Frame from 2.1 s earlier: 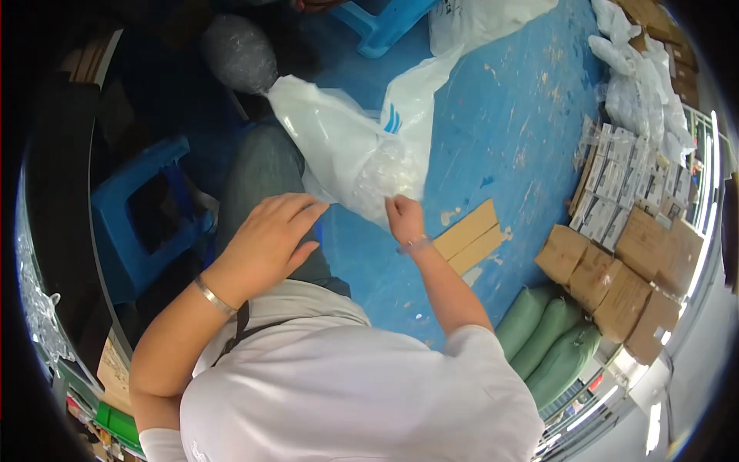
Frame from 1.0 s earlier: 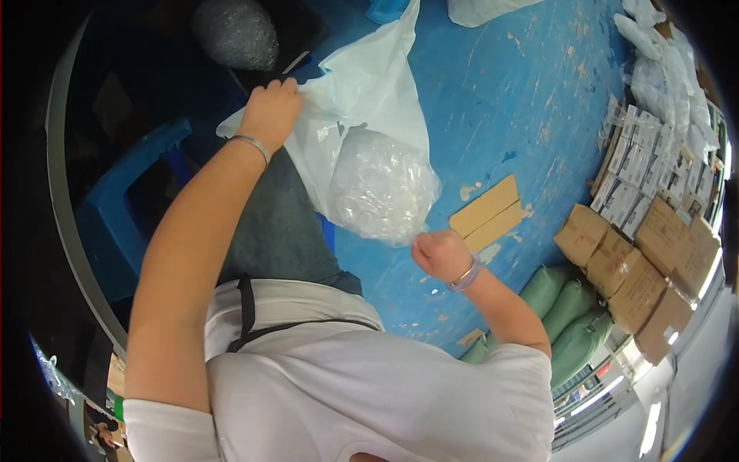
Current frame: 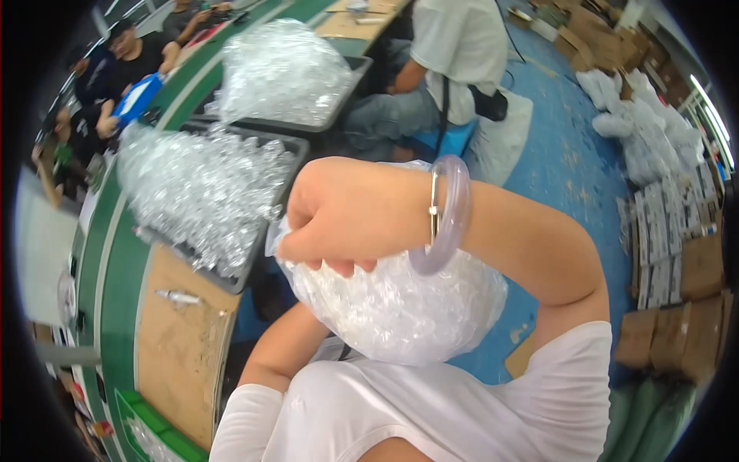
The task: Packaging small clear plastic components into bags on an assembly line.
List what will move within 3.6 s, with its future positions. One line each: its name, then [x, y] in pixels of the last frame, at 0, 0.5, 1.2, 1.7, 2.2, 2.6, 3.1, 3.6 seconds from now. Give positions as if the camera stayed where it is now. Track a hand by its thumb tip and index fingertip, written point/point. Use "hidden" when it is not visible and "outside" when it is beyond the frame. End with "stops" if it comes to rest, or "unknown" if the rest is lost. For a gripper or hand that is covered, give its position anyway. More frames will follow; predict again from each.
clear bag of plastic components: [398, 295] [361, 283] [342, 298] [318, 316] [283, 295] [119, 369] outside [140, 454]
white woven sack: [423, 227] [423, 227] [469, 264] [494, 261] stops
right hand: [295, 250]/[330, 261] [416, 220]/[417, 213] [503, 230]/[504, 230] [456, 271]/[444, 242] [412, 301]/[411, 264] [167, 291]/[158, 290] [136, 435]/[130, 423] [129, 434]/[132, 432]

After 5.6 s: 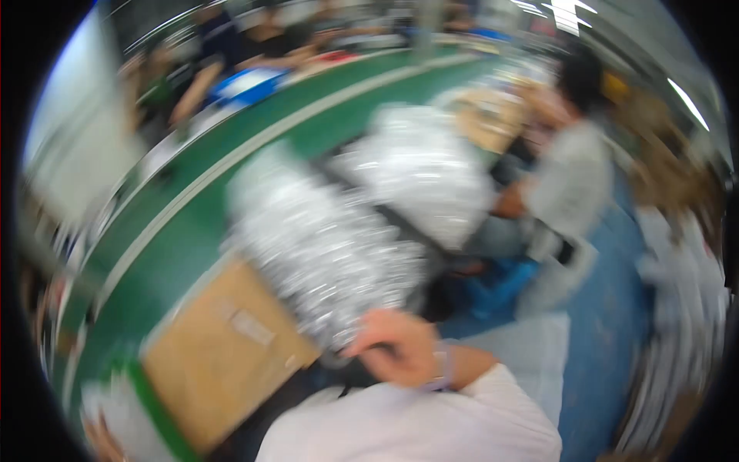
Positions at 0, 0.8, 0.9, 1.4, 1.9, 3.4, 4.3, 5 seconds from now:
right hand: [367, 348]/[352, 339] [125, 413]/[111, 415] [114, 417]/[104, 420] [145, 449]/[134, 438] [125, 431]/[117, 423] [123, 413]/[118, 417] [119, 429]/[114, 426] [120, 430]/[115, 430]

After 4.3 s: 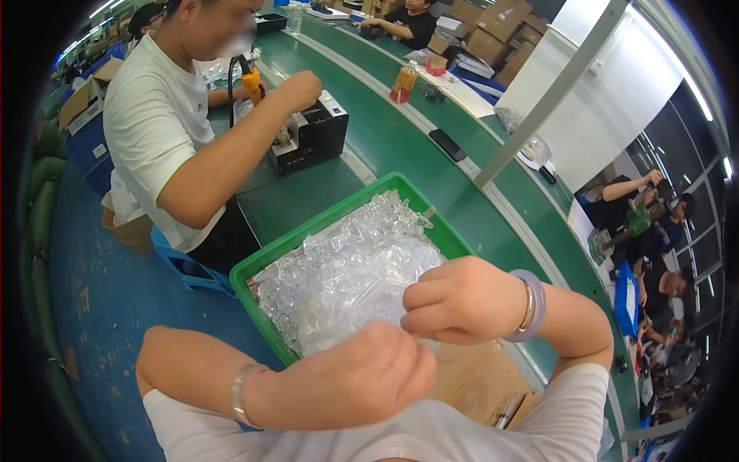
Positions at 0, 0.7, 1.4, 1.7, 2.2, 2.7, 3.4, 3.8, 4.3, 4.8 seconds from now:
clear bag of plastic components: [367, 295] [373, 294] [396, 308] [394, 310] [394, 314] [395, 327] [393, 325] [407, 324] [404, 321] [397, 320]
left hand: [402, 368]/[388, 361] [355, 343]/[345, 350] [394, 342]/[416, 324] [372, 335]/[393, 310] [324, 357]/[357, 338] [400, 339]/[424, 276] [231, 412]/[253, 436] [408, 321]/[421, 311] [376, 326]/[382, 305] [374, 331]/[359, 323]
right hand: [419, 334]/[423, 325] [415, 333]/[415, 324] [415, 351]/[423, 324] [429, 317]/[424, 294] [463, 316]/[449, 316] [429, 321]/[441, 305] [438, 325]/[459, 311] [424, 348]/[447, 333] [431, 335]/[444, 334] [399, 330]/[404, 326]

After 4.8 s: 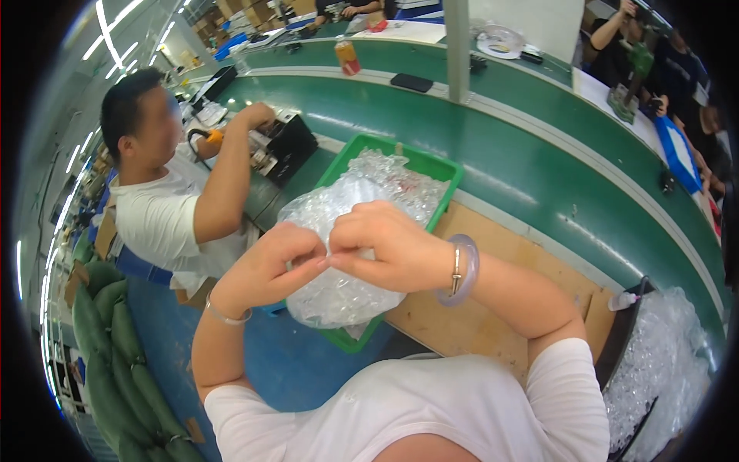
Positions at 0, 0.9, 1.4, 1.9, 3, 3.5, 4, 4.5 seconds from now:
clear bag of plastic components: [341, 252] [355, 249] [366, 249] [385, 215] [331, 251] [338, 265] [332, 273] [332, 257]
left hand: [325, 267]/[312, 265] [261, 208]/[269, 205] [285, 202]/[284, 209] [303, 247]/[300, 239] [333, 291]/[314, 296] [326, 283]/[310, 293] [301, 283]/[292, 280] [307, 283]/[302, 279]
right hand: [340, 259]/[347, 254] [329, 222]/[335, 224] [283, 207]/[286, 197] [303, 270]/[299, 250] [355, 306]/[366, 294] [383, 282]/[379, 276] [314, 259]/[306, 228] [347, 207]/[349, 202]

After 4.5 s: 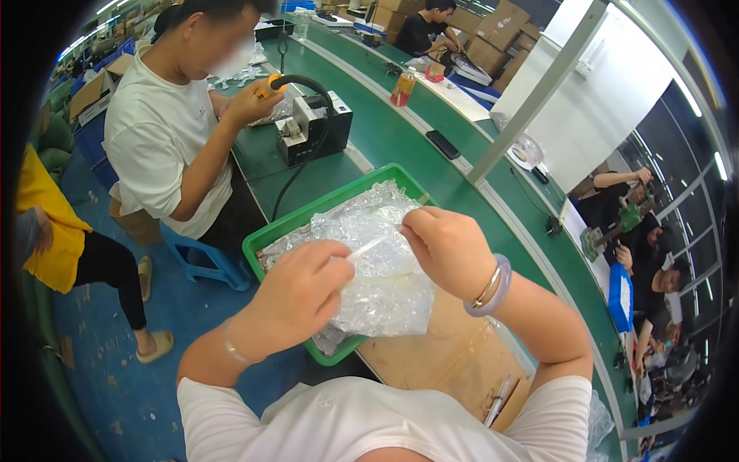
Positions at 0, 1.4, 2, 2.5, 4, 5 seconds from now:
left hand: [334, 285]/[339, 279] [388, 202]/[375, 215] [310, 212]/[315, 224] [340, 231]/[329, 217] [295, 235]/[276, 255] [301, 277]/[283, 288]
right hand: [407, 234]/[411, 230] [385, 224]/[403, 229] [501, 180]/[506, 195] [439, 199]/[433, 209] [402, 233]/[416, 245] [398, 212]/[405, 210]

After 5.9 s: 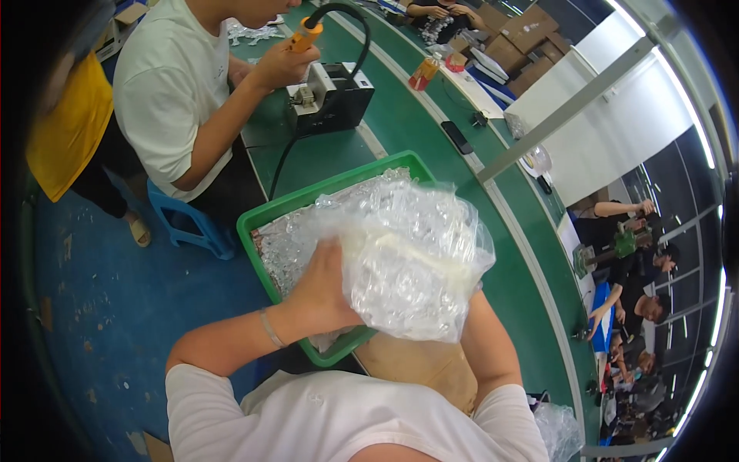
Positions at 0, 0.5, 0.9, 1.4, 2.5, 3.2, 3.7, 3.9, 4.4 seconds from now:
clear bag of plastic components: [410, 263] [370, 252] [366, 258] [378, 256] [451, 200] [448, 205] [430, 224] [426, 219] [413, 226]
left hand: [377, 307]/[363, 241] [397, 162]/[393, 183] [343, 205]/[326, 191] [304, 259]/[337, 207] [460, 132]/[467, 138] [434, 137]/[440, 132] [429, 191]/[432, 160] [407, 169]/[411, 167] [388, 168]/[388, 171]
right hand: [446, 217]/[418, 208] [425, 260]/[383, 269] [404, 335]/[415, 301] [378, 334]/[378, 323] [529, 234]/[521, 208] [544, 210]/[522, 187] [503, 224]/[483, 201] [502, 212]/[481, 193] [499, 206]/[474, 204]

